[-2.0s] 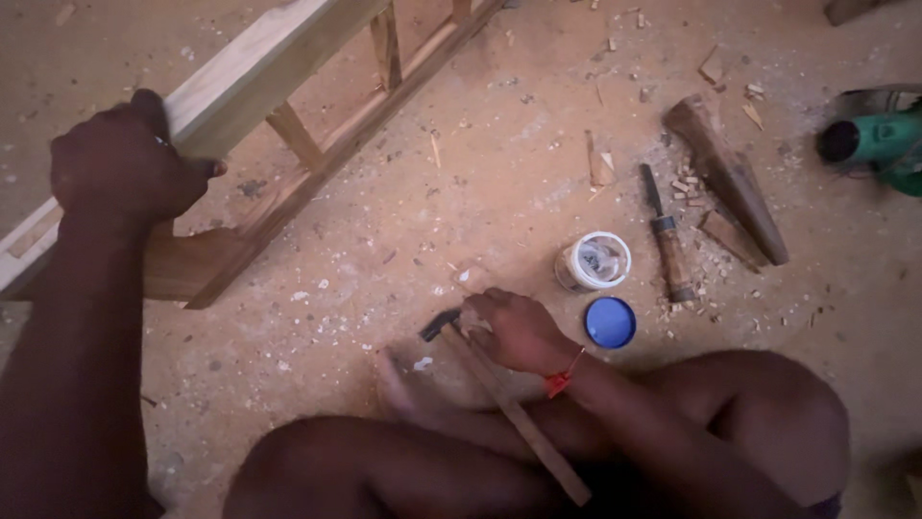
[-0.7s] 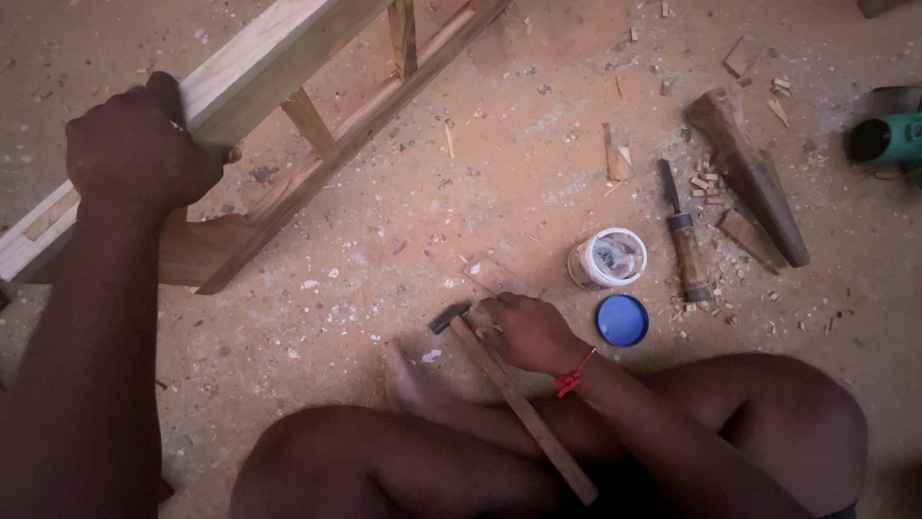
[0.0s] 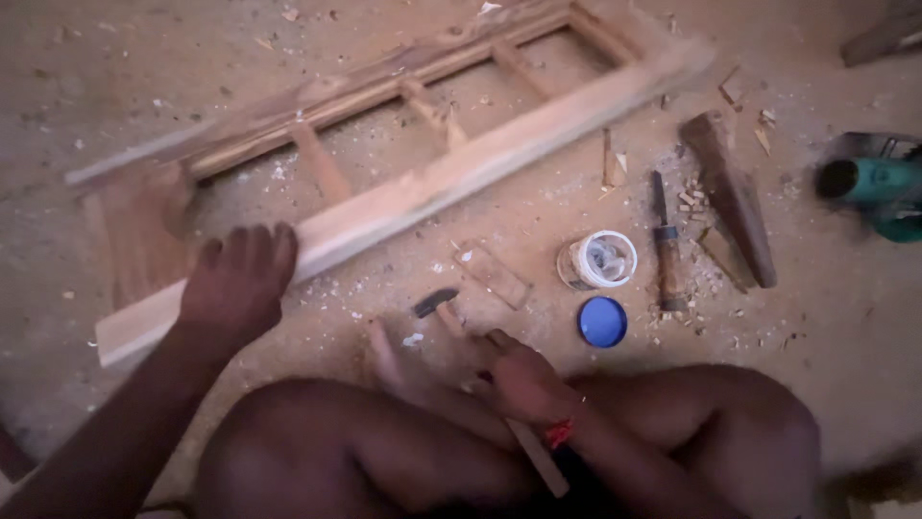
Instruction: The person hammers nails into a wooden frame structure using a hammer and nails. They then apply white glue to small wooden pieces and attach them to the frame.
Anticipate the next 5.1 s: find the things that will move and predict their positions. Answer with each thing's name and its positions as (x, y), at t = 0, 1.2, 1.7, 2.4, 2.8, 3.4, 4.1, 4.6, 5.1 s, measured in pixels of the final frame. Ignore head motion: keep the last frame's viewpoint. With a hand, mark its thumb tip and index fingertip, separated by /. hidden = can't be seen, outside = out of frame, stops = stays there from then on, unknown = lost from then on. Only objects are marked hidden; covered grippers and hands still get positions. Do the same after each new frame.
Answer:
short wooden frame with arched panel: (396, 151) (341, 188) (341, 188) (341, 188) (341, 188) (362, 175) outside hidden hidden
hammer with wooden handle: (493, 386) (487, 238) (490, 237) (489, 234) (523, 369) (483, 370) stops
left hand: (271, 282)/(283, 231) (435, 180)/(408, 159) (436, 180)/(407, 160) (437, 181)/(406, 164) (384, 185)/(370, 177) (423, 259)/(401, 222) (285, 28)/(255, 3) unknown
right hand: (468, 387)/(465, 342) (484, 262)/(477, 212) (495, 257)/(479, 206) (491, 256)/(474, 204) (516, 366)/(508, 318) (506, 363)/(494, 334) (494, 375)/(481, 351) (545, 407)/(554, 341) outside

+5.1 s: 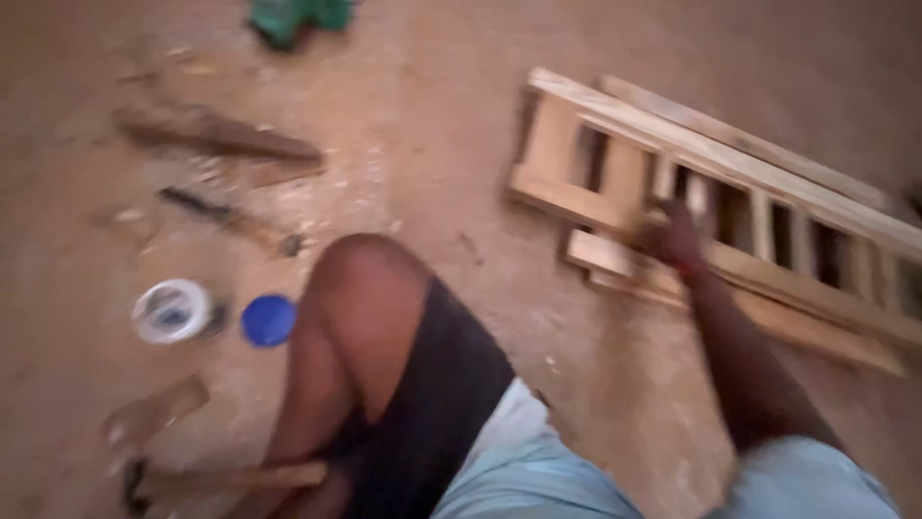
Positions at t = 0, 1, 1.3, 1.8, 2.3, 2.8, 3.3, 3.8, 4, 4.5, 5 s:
long wooden frame with arched panel: (735, 216) (661, 223) (638, 226) (557, 242) (234, 286) outside outside outside outside outside outside
chisel with wooden handle: (230, 221) (230, 221) (230, 221) (230, 221) (230, 221) (230, 221) (230, 221) (230, 221) (230, 221) (230, 221) (258, 226)
small wood offcut: (130, 223) (130, 223) (130, 223) (130, 223) (130, 223) (130, 223) (130, 223) (130, 223) (130, 223) (130, 223) (175, 218)

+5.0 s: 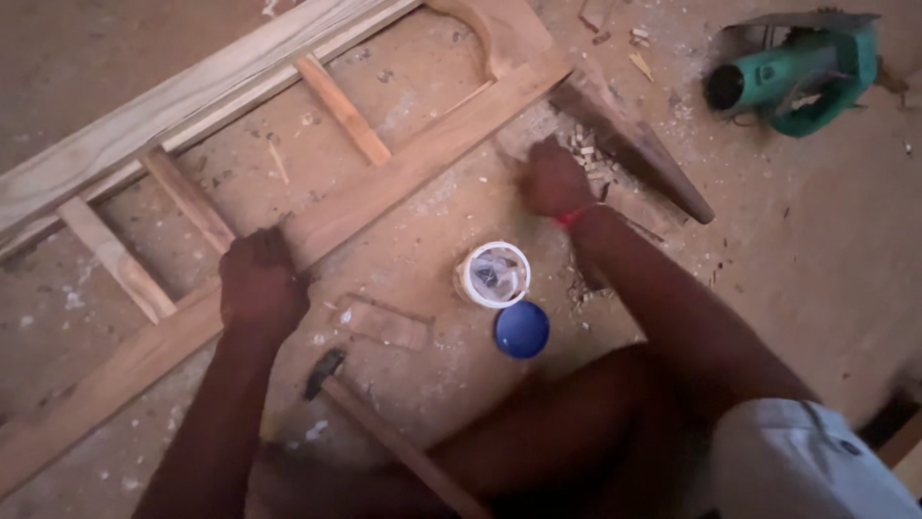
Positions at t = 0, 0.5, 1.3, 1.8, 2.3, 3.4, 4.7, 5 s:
long wooden frame with arched panel: (158, 231) (158, 264) (167, 259) stops
orange-brown wooden slat: (343, 110) (343, 110) (347, 127) (356, 123) (282, 68) (314, 189) (323, 210) (327, 213)
brown wooden slat: (189, 199) (189, 199) (189, 215) (189, 218) (190, 222) (92, 166) (260, 289) (260, 289)
pale wooden slat: (118, 259) (118, 259) (118, 259) (118, 259) (118, 259) (118, 259) (158, 328) (123, 337)
chisel with wooden handle: (579, 238) (584, 233) (594, 225) stops
small wood offcut: (513, 161) (529, 176) (558, 202) stops
left hand: (311, 277)/(281, 237) (315, 282)/(287, 254) (282, 248)/(240, 255) (280, 246)/(249, 252) (284, 242)/(248, 249) (211, 207)/(196, 219) (199, 348)/(139, 338) (17, 380)/outside
right hand: (522, 183)/(527, 168) (474, 148)/(494, 141) (389, 171)/(421, 150) (395, 170)/(420, 148) (348, 152)/(362, 131) (327, 229)/(339, 217) (343, 248)/(349, 217) (352, 252)/(356, 222)

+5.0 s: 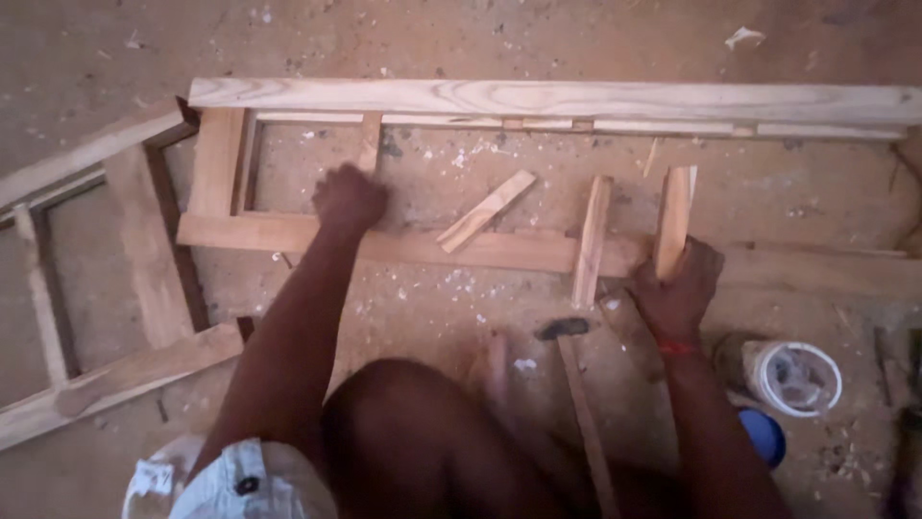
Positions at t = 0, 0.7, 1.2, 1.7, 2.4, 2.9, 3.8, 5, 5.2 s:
orange-brown wooden slat: (673, 222) (676, 226) (675, 232) (674, 227) (650, 255) (641, 274) stops
tan wooden slat: (367, 156) (365, 162) (369, 154) (361, 146) (380, 463) outside outside outside outside
flat wooden glue spreader: (147, 497) (147, 497) (147, 497) (147, 497) (147, 497) (147, 497) (259, 488) outside (168, 486)
left hand: (392, 186)/(361, 179) (376, 199)/(349, 186) (388, 123)/(359, 126) (351, 91)/(371, 89) (342, 281)/(426, 272) outside outside outside outside
right hand: (646, 262)/(671, 243) (647, 263)/(673, 243) (645, 268)/(672, 249) (642, 265)/(666, 249) (630, 302)/(651, 270) (279, 461)/(280, 429) (297, 505)/(296, 470) (195, 514)/outside (206, 480)/(167, 473)

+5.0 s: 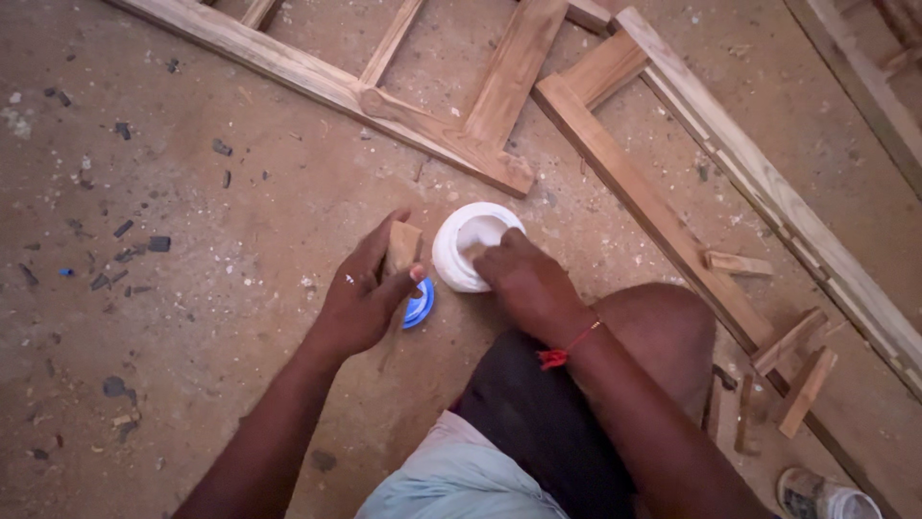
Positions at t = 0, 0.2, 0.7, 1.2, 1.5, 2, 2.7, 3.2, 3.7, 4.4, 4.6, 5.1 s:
tan wooden slat: (399, 274) (398, 266) (403, 282) (459, 303) (496, 306) (521, 324) (514, 382) (531, 397) (546, 429) (584, 417) (610, 405) (635, 392)
flat wooden glue spreader: (483, 257) (541, 246) (541, 280) (624, 302) (620, 312) (644, 347) (648, 377) (680, 396) (727, 421) (738, 430) (726, 440) (733, 448)
left hand: (418, 268)/(398, 208) (416, 267)/(395, 213) (398, 254)/(404, 215) (461, 276)/(464, 252) (502, 299)/(507, 272) (523, 328)/(526, 295) (551, 335)/(562, 327) (577, 352)/(588, 341) (606, 393)/(608, 393) (625, 405)/(630, 393) (630, 406)/(640, 384) (657, 424)/(677, 405)
right hand: (498, 274)/(483, 261) (563, 265)/(552, 238) (563, 277)/(557, 262) (652, 327)/(657, 298) (661, 348)/(672, 331) (700, 397)/(699, 379) (683, 411)/(710, 409) (723, 436)/(739, 433) (781, 441)/(769, 437) (739, 471)/(754, 459) (713, 477)/(732, 460) (741, 498)/(756, 474)

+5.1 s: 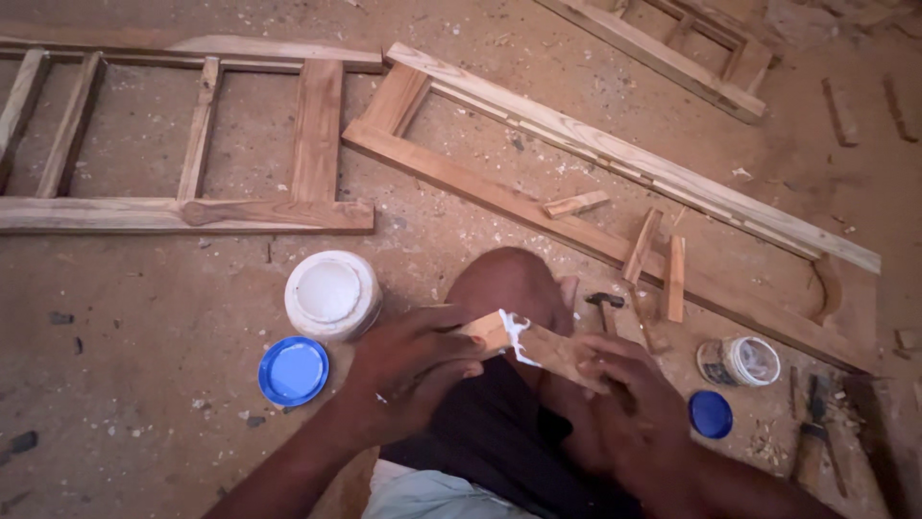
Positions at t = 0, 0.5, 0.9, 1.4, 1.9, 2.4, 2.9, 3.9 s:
tan wooden slat: (439, 353) (426, 349) (427, 356) (434, 357) (446, 363) (464, 362) (476, 361) (515, 403)
flat wooden glue spreader: (565, 356) (601, 362) (585, 363) (586, 364) (600, 366) (600, 358) (600, 364) (618, 371)
left hand: (472, 370)/(472, 347) (486, 362)/(476, 315) (493, 364)/(490, 309) (499, 371)/(504, 304) (509, 380)/(512, 314) (514, 364)/(512, 296) (521, 367)/(518, 303) (555, 376)/(539, 319)
right hand: (603, 393)/(595, 367) (623, 394)/(624, 372) (620, 381)/(616, 366) (638, 383)/(618, 371) (645, 391)/(631, 375) (620, 411)/(614, 380) (625, 415)/(622, 385) (629, 427)/(630, 396)

